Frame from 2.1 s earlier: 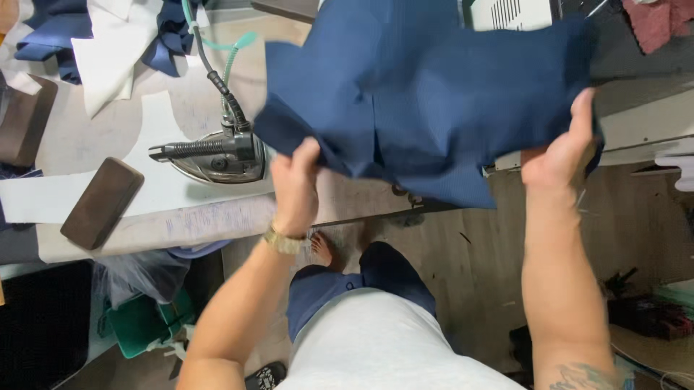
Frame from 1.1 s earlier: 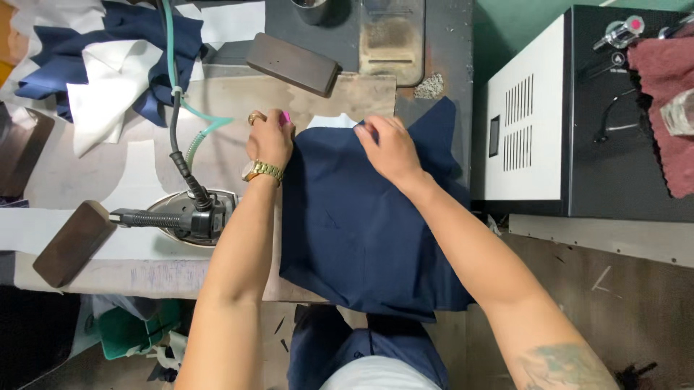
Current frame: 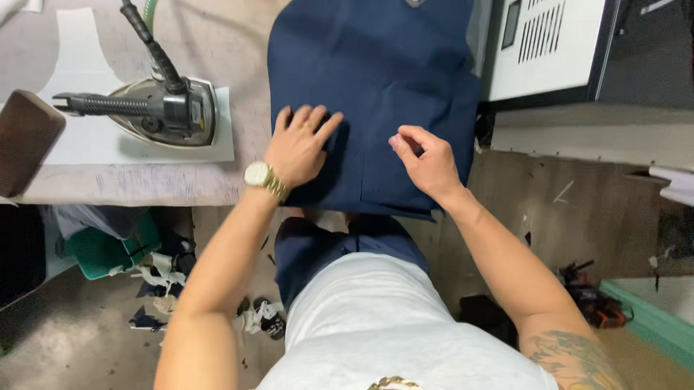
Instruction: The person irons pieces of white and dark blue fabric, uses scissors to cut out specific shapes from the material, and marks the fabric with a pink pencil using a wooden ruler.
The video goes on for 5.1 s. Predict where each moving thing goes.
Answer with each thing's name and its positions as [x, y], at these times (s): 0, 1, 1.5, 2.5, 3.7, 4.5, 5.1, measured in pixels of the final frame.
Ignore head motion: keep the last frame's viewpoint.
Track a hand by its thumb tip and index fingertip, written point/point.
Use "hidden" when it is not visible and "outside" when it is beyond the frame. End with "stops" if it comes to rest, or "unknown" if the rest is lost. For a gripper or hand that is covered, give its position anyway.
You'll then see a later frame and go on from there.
large dark blue fabric: [371, 103] [358, 151] [357, 142] [368, 88] [380, 68] [382, 35] [382, 35]
small white pocket-shaped fabric: hidden hidden hidden hidden hidden [318, 141] [234, 28]
left hand: [321, 157]/[334, 122] [303, 237]/[307, 219] [247, 234]/[250, 222] [250, 164]/[243, 161] [239, 198]/[233, 184] [289, 154]/[293, 158] [241, 178]/[237, 169]
right hand: [392, 141]/[393, 133] [323, 248]/[326, 243] [472, 197]/[447, 187] [465, 138]/[459, 149] outside [289, 93]/[289, 84] [228, 7]/[224, 5]

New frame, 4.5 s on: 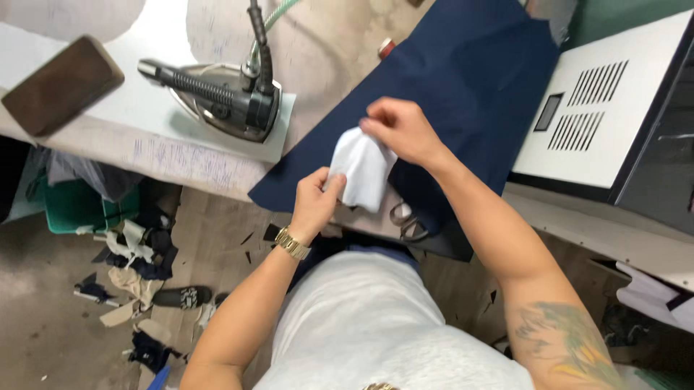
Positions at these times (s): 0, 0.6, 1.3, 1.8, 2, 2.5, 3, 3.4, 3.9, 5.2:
large dark blue fabric: [466, 103] [466, 103] [445, 111] [439, 124] [433, 140] [423, 148] [428, 140] [435, 135] [440, 120] [431, 116]
pink tailor's chalk: hidden hidden [329, 174] [294, 174] [334, 158] [329, 151] stops
large metal scissors: [408, 220] [408, 220] [408, 220] [408, 220] [409, 225] [418, 231] [418, 279] [426, 228] [412, 206] [407, 208]
small white pocket-shaped fabric: [362, 168] [321, 45] [316, 57] stops
left hand: [340, 175]/[342, 180] [289, 185]/[286, 175] [332, 174]/[325, 175] [300, 174]/[294, 173] [341, 162]/[335, 159] [361, 192]/[355, 189] [370, 193]/[355, 197] [367, 188]/[357, 193] [361, 201]/[359, 200] [263, 194]/[253, 199]
right hand: [364, 124]/[366, 116] [336, 33]/[333, 32] [356, 155]/[354, 145] [395, 188]/[395, 179] [402, 219]/[414, 218] [417, 233]/[434, 225] [415, 321]/[412, 316] [444, 255]/[450, 268] [426, 232]/[421, 234] [432, 229]/[436, 238]

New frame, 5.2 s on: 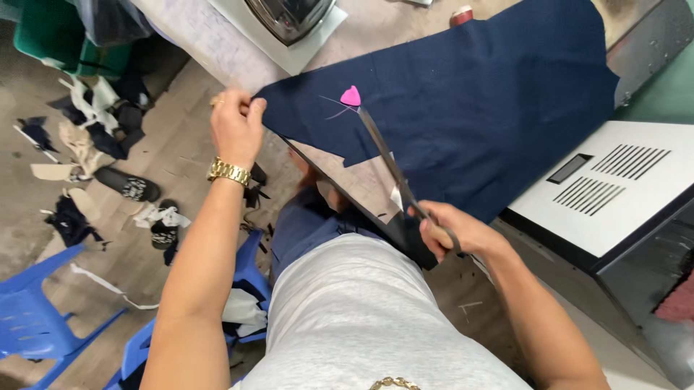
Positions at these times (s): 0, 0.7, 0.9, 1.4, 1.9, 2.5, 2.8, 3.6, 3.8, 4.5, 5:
large dark blue fabric: [466, 114] [444, 137] [445, 165] stops
dark blue fabric piece with chalk cross: hidden [335, 107] [329, 113] [332, 116] [332, 113] [345, 139] [354, 124] [343, 102] [344, 101] [348, 106] [346, 127]
large metal scissors: [403, 186] [284, 189] [258, 191] [248, 183] [257, 153] [362, 205] [343, 222] [349, 164] [352, 163] [367, 153] [452, 123]
left hand: [263, 104]/[250, 103] [269, 106]/[264, 102] [257, 99]/[253, 100] [251, 103]/[246, 104] [251, 104]/[247, 104] [361, 124]/[377, 116] [390, 97]/[398, 85] [323, 139]/[332, 129] [324, 139]/[332, 130] [325, 139]/[333, 131] [359, 103]/[351, 84]
right hand: [417, 219]/[415, 231] [292, 246]/[274, 241] [256, 230]/[247, 241] [231, 215]/[232, 212] [232, 180]/[242, 184] [312, 222]/[328, 222] [308, 244]/[307, 241] [314, 189]/[319, 190] [320, 193]/[316, 191] [334, 176]/[333, 181] [398, 137]/[429, 143]

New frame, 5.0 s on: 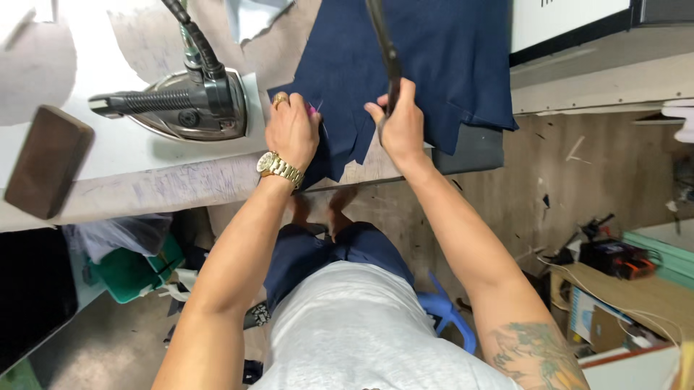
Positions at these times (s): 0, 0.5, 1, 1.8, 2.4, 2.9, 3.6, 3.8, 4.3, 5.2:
large dark blue fabric: [434, 60] [434, 60] [434, 60] [434, 60] [434, 60] [434, 60] [434, 60] [434, 60] [434, 60] [397, 17]
dark blue fabric piece with chalk cross: [329, 141] [316, 145] [239, 207] outside hidden hidden hidden hidden hidden outside
narrow dark blue fabric scrap: [365, 135] [394, 191] hidden hidden hidden hidden hidden hidden hidden hidden
pink tailor's chalk: [312, 110] [323, 50] [323, 50] [323, 50] [323, 50] [323, 50] [323, 50] [319, 52] [313, 57] outside
large metal scissors: [390, 56] [409, 152] [428, 133] [396, 135] [410, 138] [428, 20] [459, 57] stops
small white pocket-shaped fabric: [258, 16] [258, 16] [258, 16] [258, 16] [258, 16] outside outside [301, 49] [312, 166] [289, 205]
left hand: [319, 117]/[301, 111] [314, 98]/[297, 79] [209, 174]/[219, 170] outside [296, 205]/[309, 197] [265, 12]/outside outside [263, 80]/[266, 63] [278, 168]/[280, 160] [264, 199]/[273, 192]
right hand: [368, 107]/[393, 86] [395, 195]/[407, 189] [391, 171]/[411, 162] [351, 163]/[372, 164] [385, 170]/[409, 160] [415, 69]/[434, 60] [379, 61]/[380, 47] [302, 70]/[306, 54] [311, 64]/[312, 39] [300, 99]/[300, 83]

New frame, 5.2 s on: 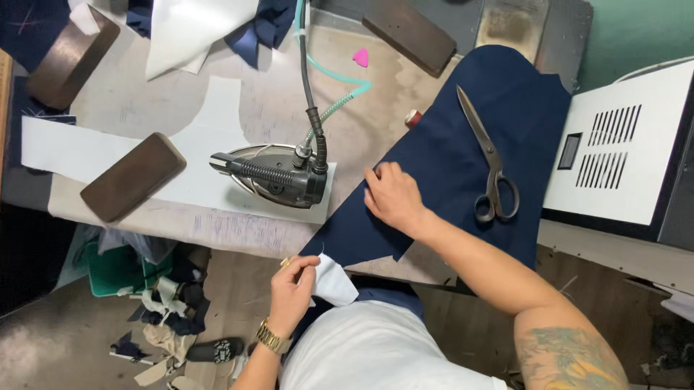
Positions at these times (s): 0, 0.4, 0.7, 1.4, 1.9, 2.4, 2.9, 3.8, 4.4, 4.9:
large dark blue fabric: [472, 163] [459, 169] [485, 156] stops
small white pocket-shaped fabric: [333, 282] [331, 271] [223, 258] [218, 221] [143, 222] [126, 228] [127, 228] [318, 303] [388, 226] [385, 193]
steam iron: [280, 177] [280, 177] [273, 174] [323, 141] [278, 184] [263, 191] [261, 198] [264, 204] stops
dark brown rectangular weight: [132, 178] [132, 178] [132, 178] [264, 186] [169, 167] [139, 167] [139, 165] [129, 178] stops
left hand: [311, 266]/[320, 263] [311, 250]/[322, 246] [209, 233]/[212, 228] [259, 205]/[270, 175] [169, 197]/[160, 161] [142, 197]/[119, 165] [142, 195]/[117, 163] [327, 257]/[331, 253] [357, 231]/[351, 234] [354, 210]/[334, 188]
right hand: [367, 190]/[373, 178] [515, 149]/[530, 138] [278, 171]/[277, 164] [297, 132]/[333, 128] [240, 195]/[278, 185] [212, 211]/[248, 198] [210, 224]/[248, 208] [312, 287]/[309, 279] [402, 203]/[403, 211] [384, 190]/[386, 180]

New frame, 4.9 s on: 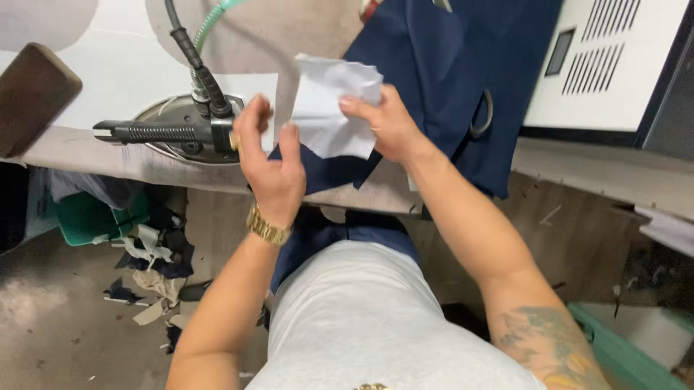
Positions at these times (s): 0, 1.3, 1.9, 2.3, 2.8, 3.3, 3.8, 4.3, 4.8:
pink tailor's chalk: hidden hidden hidden hidden hidden outside outside [435, 122] [438, 208]
small white pocket-shaped fabric: [334, 108] [329, 132] [331, 132] [332, 130] [342, 134] stops
wooden ruler: hidden hidden hidden hidden hidden outside outside outside [122, 48]
left hand: [288, 125]/[259, 98] [298, 159]/[293, 174] [288, 168]/[286, 164] [326, 169]/[322, 150] [301, 207]/[303, 196] outside outside outside [24, 48]/[35, 37]
right hand: [333, 105]/[337, 95] [362, 116]/[369, 99] [368, 102]/[378, 85] [356, 90]/[361, 72] [334, 18]/[339, 29] outside outside [428, 120]/[424, 118] [428, 204]/[427, 203]

